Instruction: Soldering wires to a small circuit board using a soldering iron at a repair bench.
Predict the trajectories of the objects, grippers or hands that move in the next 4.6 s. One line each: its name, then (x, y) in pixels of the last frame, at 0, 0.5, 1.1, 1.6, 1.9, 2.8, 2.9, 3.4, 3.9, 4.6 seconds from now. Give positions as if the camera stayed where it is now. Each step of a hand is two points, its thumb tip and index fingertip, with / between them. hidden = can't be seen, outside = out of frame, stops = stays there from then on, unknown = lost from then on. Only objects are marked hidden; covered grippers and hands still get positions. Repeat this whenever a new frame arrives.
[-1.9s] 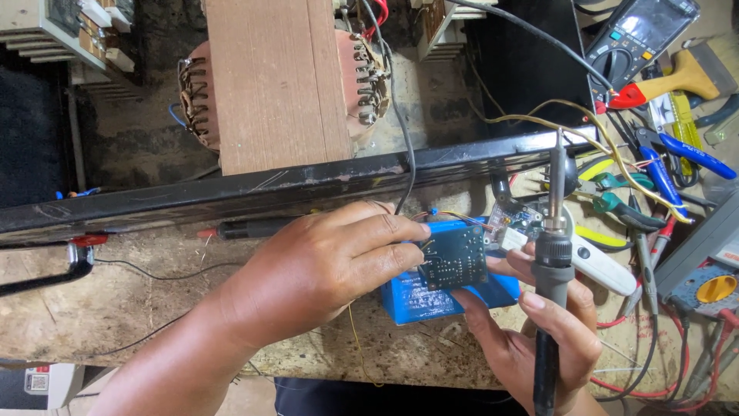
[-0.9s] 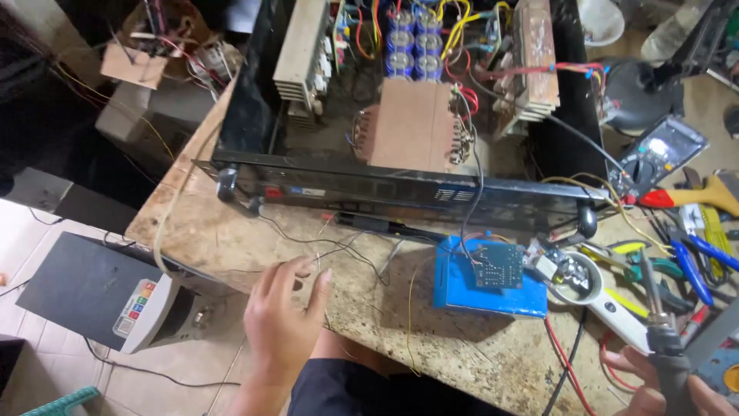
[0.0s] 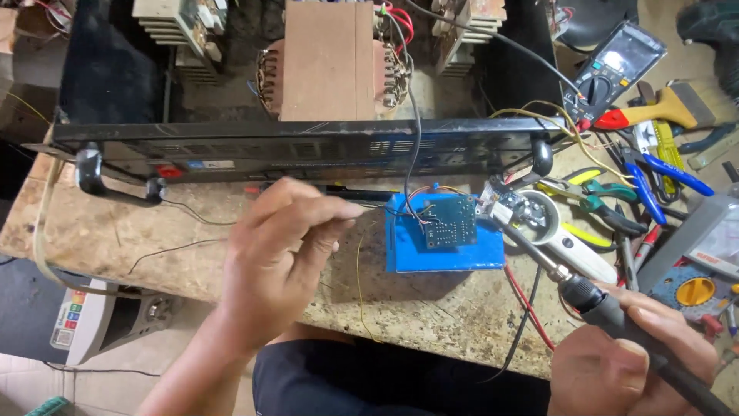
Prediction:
soldering iron: (595, 306) (587, 318) (530, 315) (520, 301) (520, 298) (518, 295) (522, 298) (598, 293) (523, 246) (530, 250)
short piece of solder wire: (372, 209) hidden hidden (409, 201) (412, 203) (415, 205) (432, 204) (416, 218) (414, 231) (416, 230)
left hand: (341, 215)/(353, 205) (409, 131)/(430, 117) (418, 198)/(418, 193) (416, 198)/(420, 193) (415, 198)/(419, 193) (413, 205)/(418, 198) (414, 200)/(420, 191) (402, 208)/(405, 195) (420, 204)/(396, 211) (401, 203)/(405, 215)
right hand: (640, 355)/(637, 319) (621, 353)/(640, 330) (573, 339)/(588, 322) (562, 329)/(581, 309) (561, 321)/(578, 306) (559, 319)/(577, 305) (566, 326)/(588, 309) (610, 321)/(569, 294) (450, 266)/(503, 280) (459, 264)/(507, 275)

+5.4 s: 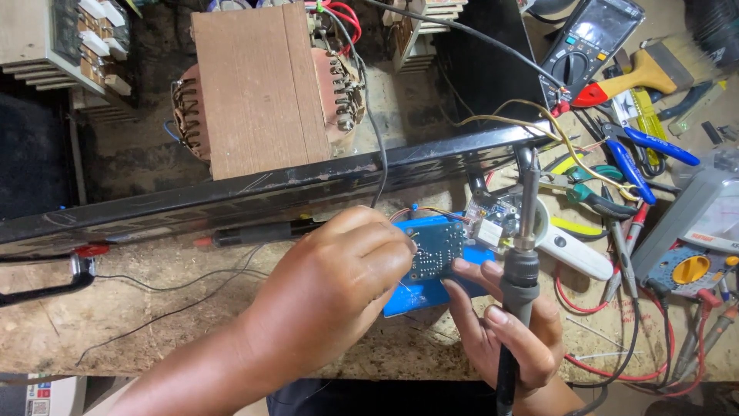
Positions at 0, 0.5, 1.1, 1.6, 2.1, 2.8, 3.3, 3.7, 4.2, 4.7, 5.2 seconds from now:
soldering iron: (520, 277) (520, 276) (595, 329) (503, 327) (499, 321) (596, 343) (531, 276) (530, 279) (554, 274) stops
short piece of solder wire: hidden hidden hidden (414, 284) (414, 283) (417, 280) hidden hidden hidden (397, 291) (393, 289)
left hand: (400, 265)/(390, 277) (417, 266)/(404, 266) (391, 254)/(389, 276) (396, 255)/(383, 279) (401, 262)/(387, 276) (404, 257)/(394, 271) (411, 261)/(393, 272) (415, 261)/(393, 273) (407, 241)/(395, 267) (418, 248)/(398, 266) (410, 251)/(390, 269)
right hand: (449, 295)/(500, 316) (450, 292)/(498, 315) (631, 343)/(547, 307) (538, 357)/(545, 326) (537, 346)/(544, 319) (636, 350)/(616, 348) (468, 300)/(517, 316) (455, 292)/(505, 313) (467, 283)/(521, 309) (475, 279)/(529, 308) (474, 280)/(528, 305)

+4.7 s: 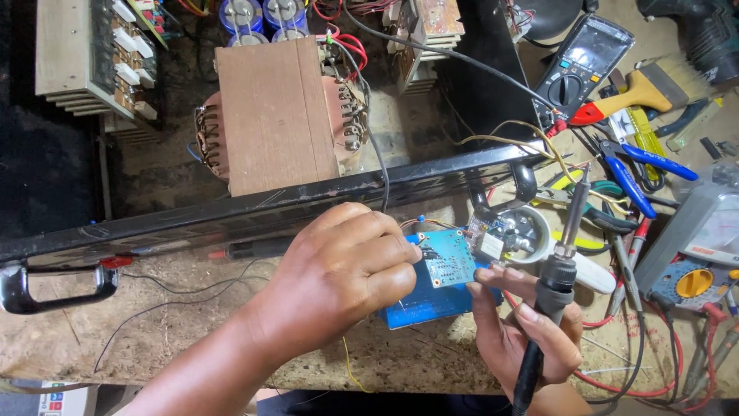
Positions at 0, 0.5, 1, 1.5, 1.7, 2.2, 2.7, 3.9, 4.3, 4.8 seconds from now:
soldering iron: (555, 283) (554, 283) (554, 284) (552, 285) (551, 287) (547, 294) outside hidden hidden hidden
small circuit board: (446, 258) (447, 257) (450, 257) (450, 256) (451, 255) (453, 259) (479, 301) (448, 274) (429, 263) (414, 290)
short piece of solder wire: (401, 304) (396, 302) (402, 295) (407, 300) (398, 300) (392, 305) hidden (320, 274) (320, 274) hidden
left hand: (418, 261)/(400, 279) (410, 264)/(392, 281) (422, 265)/(407, 269) (427, 266)/(413, 264) (419, 261)/(409, 265) (415, 265)/(401, 275) (439, 297)/(392, 303) (510, 305)/(412, 278) (464, 279)/(386, 254) (421, 329)/(357, 271)
right hand: (475, 292)/(527, 319) (474, 294)/(526, 317) (471, 293)/(525, 312) (472, 295)/(522, 311) (470, 296)/(522, 314) (467, 309)/(523, 332) outside outside (616, 213)/(640, 206) (602, 246)/(625, 246)

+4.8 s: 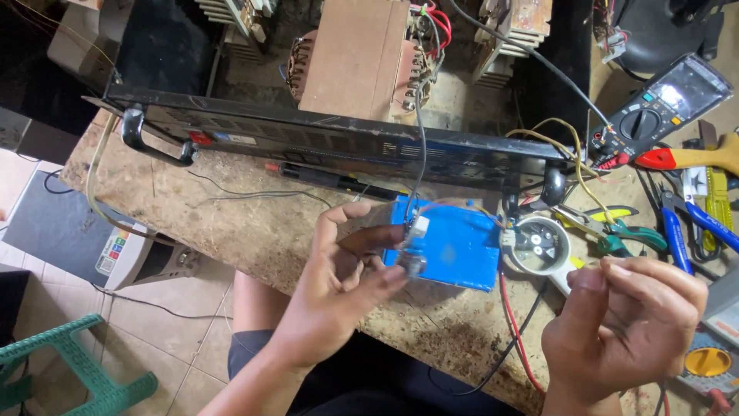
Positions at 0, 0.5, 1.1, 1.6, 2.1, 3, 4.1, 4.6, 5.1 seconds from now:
small circuit board: (411, 245) (366, 226) (365, 226) (365, 227) (367, 228) (371, 232) (424, 261) (380, 233) (384, 237)
left hand: (402, 273)/(369, 212) (340, 239)/(353, 222) (338, 236)/(355, 220) (338, 236)/(359, 218) (339, 236)/(356, 217) (345, 248)/(358, 218) (418, 296)/(391, 233) (347, 247)/(370, 230) (355, 253)/(371, 229)
right hand: (599, 267)/(622, 274) (570, 254)/(593, 255) (549, 236)/(560, 231) (545, 238)/(555, 230) (536, 235)/(544, 223) (521, 242)/(524, 221) (513, 240)/(522, 222) (513, 241)/(522, 227) (507, 252)/(509, 231)

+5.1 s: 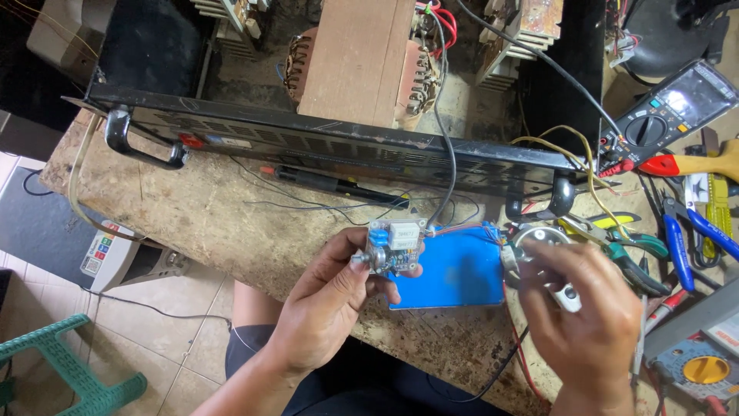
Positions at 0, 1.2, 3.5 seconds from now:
small circuit board: (393, 246) (462, 252) hidden
long yellowish cable: (589, 158) (572, 174) (588, 164)
left hand: (363, 264)/(379, 239) (459, 279)/(428, 235) unknown
right hand: (519, 262)/(522, 241) (594, 246)/(593, 238) outside

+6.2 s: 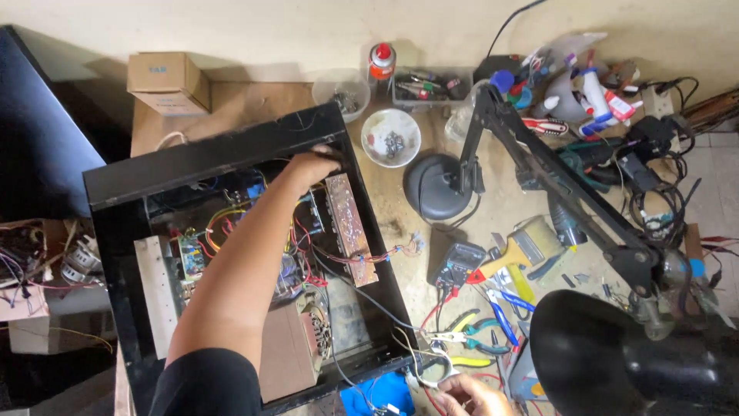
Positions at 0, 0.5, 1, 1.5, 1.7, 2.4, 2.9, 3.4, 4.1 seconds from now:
long yellowish cable: hidden (397, 347) (413, 368) (378, 381) (379, 413) outside outside (369, 404) (366, 409)
left hand: (337, 166)/(340, 162) (330, 160)/(327, 158) (333, 161)/(324, 145) (336, 282)/(330, 265) outside outside outside outside outside

